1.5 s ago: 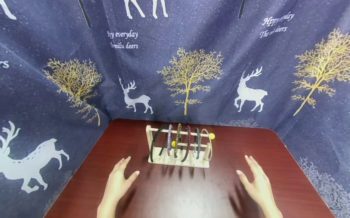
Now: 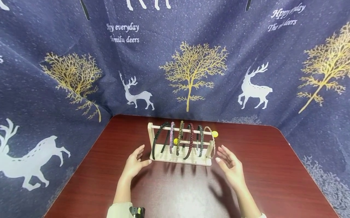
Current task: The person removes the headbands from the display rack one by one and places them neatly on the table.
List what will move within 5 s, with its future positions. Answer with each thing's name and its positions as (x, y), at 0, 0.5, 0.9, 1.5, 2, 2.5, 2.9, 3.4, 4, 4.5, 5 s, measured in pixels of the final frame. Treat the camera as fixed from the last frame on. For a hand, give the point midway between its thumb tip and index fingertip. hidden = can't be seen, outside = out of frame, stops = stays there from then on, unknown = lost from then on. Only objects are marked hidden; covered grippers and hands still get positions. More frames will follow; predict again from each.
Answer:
thin gold beaded headband: (209, 139) (209, 139) (209, 139) (210, 141) (208, 141) (209, 138) (211, 139) (218, 136) (230, 133) (237, 132) (235, 133)
left hand: (146, 154) (150, 152) (154, 152) stops
right hand: (219, 154) (216, 152) (214, 155) (212, 156) (215, 155) (217, 151) (219, 151) (226, 149) (240, 145) (247, 142) (244, 139)

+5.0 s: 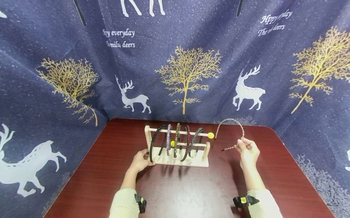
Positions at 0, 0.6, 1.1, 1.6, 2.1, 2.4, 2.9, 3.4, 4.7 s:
thin gold beaded headband: (230, 134) (226, 133) (225, 135) (221, 136) (218, 136) stops
right hand: (239, 140) (236, 139) (233, 140) (228, 140) (225, 141) (226, 141) (228, 141) (227, 141) (213, 147)

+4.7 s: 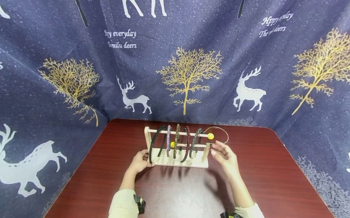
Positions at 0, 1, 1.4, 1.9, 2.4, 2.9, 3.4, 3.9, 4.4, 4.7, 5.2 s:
dark gray glitter headband: (195, 141) (195, 141) (195, 141) (196, 142) (197, 142) (199, 138) (204, 136) (209, 134) (213, 132) (221, 129) (231, 130)
right hand: (214, 148) (196, 153) (193, 155) (195, 159) (196, 160) (199, 155) (205, 153) (215, 148) (223, 144) (228, 142) (237, 142)

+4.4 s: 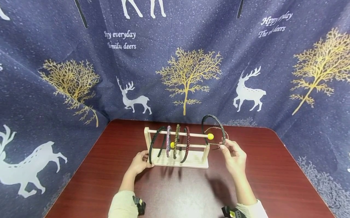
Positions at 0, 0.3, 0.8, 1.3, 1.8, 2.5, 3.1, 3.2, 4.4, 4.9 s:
dark gray glitter headband: (213, 132) (221, 129) (231, 130) (235, 135) (239, 137) (249, 139) (253, 140) (253, 140) hidden hidden
right hand: (222, 144) (228, 142) (237, 142) (244, 145) (247, 146) (256, 147) stops

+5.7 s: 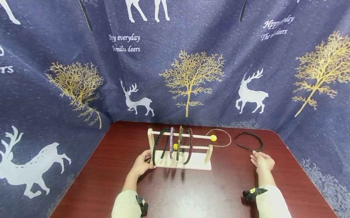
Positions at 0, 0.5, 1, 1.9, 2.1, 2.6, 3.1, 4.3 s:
dark red glitter headband: (190, 145) (190, 145) (190, 145) (190, 145) (190, 145) (190, 145) (190, 145) (199, 137)
right hand: (255, 152) (248, 151) (243, 150) (226, 153) (220, 154) (204, 154) (192, 156) (200, 151)

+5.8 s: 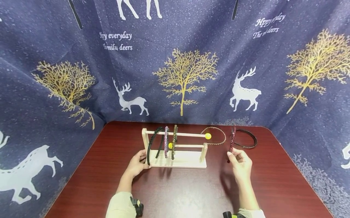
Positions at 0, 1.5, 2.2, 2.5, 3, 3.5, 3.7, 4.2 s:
dark red glitter headband: (232, 144) (225, 156) (224, 158) stops
right hand: (229, 152) (220, 166) (219, 171) (218, 169) (214, 162) (203, 160) (198, 159) (185, 156)

